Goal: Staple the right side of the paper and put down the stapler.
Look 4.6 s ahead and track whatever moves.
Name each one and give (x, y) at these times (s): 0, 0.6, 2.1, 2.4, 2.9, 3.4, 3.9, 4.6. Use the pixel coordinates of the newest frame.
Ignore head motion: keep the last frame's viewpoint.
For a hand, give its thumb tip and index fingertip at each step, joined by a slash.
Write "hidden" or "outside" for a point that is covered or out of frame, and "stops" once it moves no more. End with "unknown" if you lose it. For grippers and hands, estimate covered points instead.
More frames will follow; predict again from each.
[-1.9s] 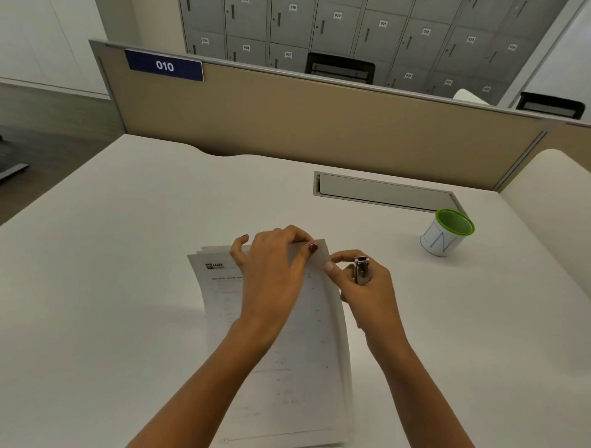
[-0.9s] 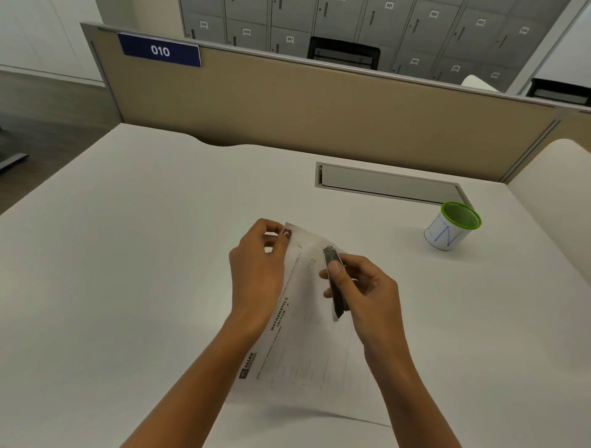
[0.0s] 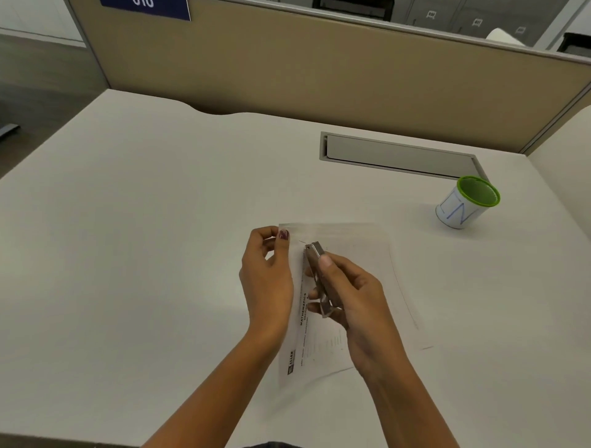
stack of printed paper sheets: (344, 300) (349, 297) (355, 272) (353, 269) (349, 267) (342, 252) (334, 249) (336, 259)
silver metal stapler: (322, 277) (315, 275) (312, 273) (311, 277) (307, 279) (307, 279) (309, 277) (302, 281)
left hand: (283, 230)/(285, 230) (291, 238)/(290, 239) (300, 251)/(296, 248) (296, 253)/(291, 245) (294, 255)/(292, 246) (293, 257)/(294, 248) (284, 259)/(284, 249) (280, 269)/(286, 263)
right hand: (320, 258)/(310, 254) (318, 253)/(313, 255) (318, 255)/(317, 252) (320, 261)/(316, 257) (314, 265)/(313, 255) (310, 265)/(308, 258) (301, 273)/(308, 260) (294, 277)/(302, 265)

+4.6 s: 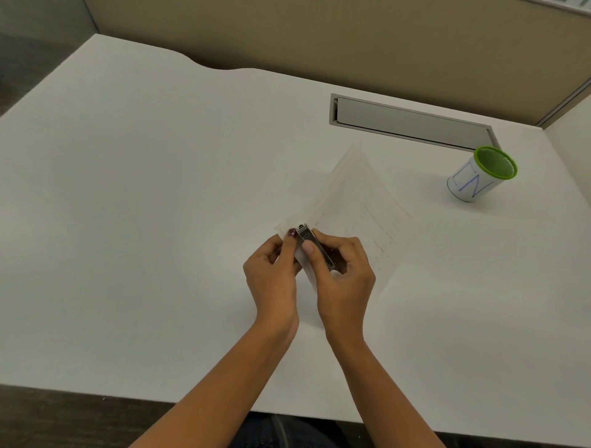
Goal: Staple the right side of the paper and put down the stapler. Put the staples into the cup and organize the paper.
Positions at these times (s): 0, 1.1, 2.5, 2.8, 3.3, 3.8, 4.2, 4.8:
stack of printed paper sheets: (351, 226) (360, 256) (312, 268) (315, 264) stops
silver metal stapler: (317, 248) (332, 242) (399, 269) (418, 259) (420, 252) (417, 252) (419, 258) (419, 258)
left hand: (293, 235)/(300, 228) (282, 237)/(291, 243) (238, 214)/(238, 219) (268, 219)/(246, 191) (309, 251)/(290, 221) (309, 249)/(290, 219) (284, 236)/(273, 210) (168, 241)/(118, 226)
right hand: (309, 243)/(317, 231) (326, 236)/(333, 226) (402, 258)/(404, 253) (413, 257)/(425, 252) (414, 256)/(426, 244) (410, 255)/(429, 244) (350, 231)/(355, 219) (182, 213)/(187, 202)

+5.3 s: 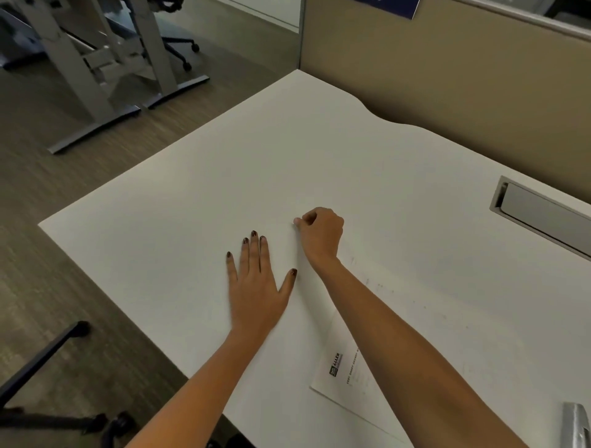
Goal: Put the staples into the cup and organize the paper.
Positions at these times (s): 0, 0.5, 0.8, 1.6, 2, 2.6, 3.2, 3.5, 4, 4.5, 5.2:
tiny metal staple: hidden (297, 226) (296, 227) (351, 245) (467, 303) outside outside outside hidden hidden hidden
left hand: (291, 269)/(259, 238) (291, 269)/(260, 238) (291, 269)/(259, 239) (289, 271)/(258, 242) (357, 286)/(341, 253) (522, 357)/(524, 311) outside outside outside outside (507, 335)/(517, 310)
right hand: (300, 218)/(304, 223) (300, 220)/(305, 221) (301, 221)/(303, 226) (356, 250)/(352, 244) (472, 306)/(471, 299) outside outside outside outside outside outside

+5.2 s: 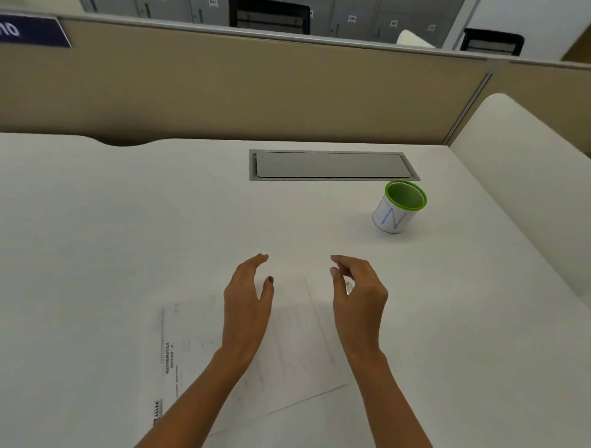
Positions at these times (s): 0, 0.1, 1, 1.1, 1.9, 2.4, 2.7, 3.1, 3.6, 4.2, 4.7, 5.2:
stack of printed paper sheets: (251, 346) (251, 346) (243, 339) (242, 339) (235, 307) (233, 281) (232, 265) (230, 259) (212, 246) (244, 235) (237, 219) (232, 239)
left hand: (270, 277)/(266, 254) (241, 295)/(237, 271) (171, 362)/(122, 344) (168, 360)/(132, 351) (132, 331)/(124, 322) (113, 300)/(98, 288) (110, 293)/(102, 285) (120, 292)/(112, 284) (110, 289)/(96, 272) (156, 307)/(144, 297) (145, 252)/(144, 248) (142, 265)/(137, 264)
right hand: (335, 269)/(334, 258) (320, 284)/(323, 271) (287, 340)/(323, 324) (286, 342)/(327, 323) (291, 298)/(319, 282) (298, 290)/(311, 279) (301, 281)/(307, 269) (291, 282)/(299, 269) (296, 287)/(302, 280) (269, 268)/(280, 245) (271, 258)/(273, 252) (276, 260)/(280, 247)

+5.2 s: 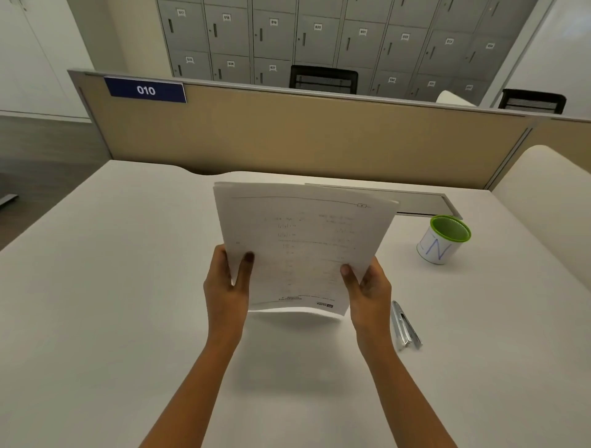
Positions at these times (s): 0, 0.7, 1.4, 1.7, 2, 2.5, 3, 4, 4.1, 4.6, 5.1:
stack of printed paper sheets: (300, 249) (295, 255) (298, 248) (310, 240) (297, 281) (296, 279) (294, 280) (288, 287) (283, 284) (254, 275) (249, 277)
left hand: (249, 253)/(246, 251) (247, 264)/(247, 258) (217, 265)/(213, 253) (227, 260)/(222, 247) (226, 272)/(223, 268) (225, 277)/(223, 273) (227, 285)/(223, 281) (285, 318)/(266, 294) (294, 323)/(273, 297) (283, 316)/(260, 291) (277, 314)/(253, 290)
right hand: (343, 264)/(346, 254) (335, 290)/(339, 283) (358, 282)/(365, 272) (373, 275)/(382, 266) (361, 291)/(365, 279) (359, 297)/(364, 280) (356, 300)/(358, 285) (345, 306)/(348, 293) (341, 303)/(343, 290) (389, 302)/(389, 296) (399, 338)/(412, 336)

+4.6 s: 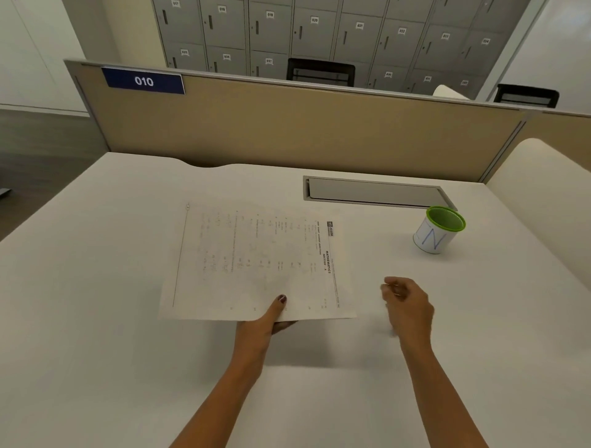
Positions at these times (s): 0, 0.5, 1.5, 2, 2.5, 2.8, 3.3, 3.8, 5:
stack of printed paper sheets: (257, 261) (252, 263) (245, 254) (245, 250) (248, 250) (248, 247) (255, 241) stops
silver metal stapler: (402, 308) (397, 308) (377, 302) (337, 335) (340, 325) (345, 321) (348, 314) (349, 307) (391, 306)
left hand: (285, 300)/(263, 277) (280, 299)/(255, 277) (275, 289)/(250, 267) (276, 285)/(249, 264) (279, 284)/(253, 265) (281, 282)/(254, 260) (285, 278)/(259, 257) (286, 275)/(258, 254) (283, 277)/(256, 259)
right hand: (387, 287)/(387, 282) (396, 322)/(409, 321) (400, 284)/(383, 275) (342, 312)/(330, 312) (343, 295)/(333, 294) (347, 293)/(340, 289) (347, 288)/(341, 283) (349, 282)/(344, 278) (372, 301)/(400, 297)

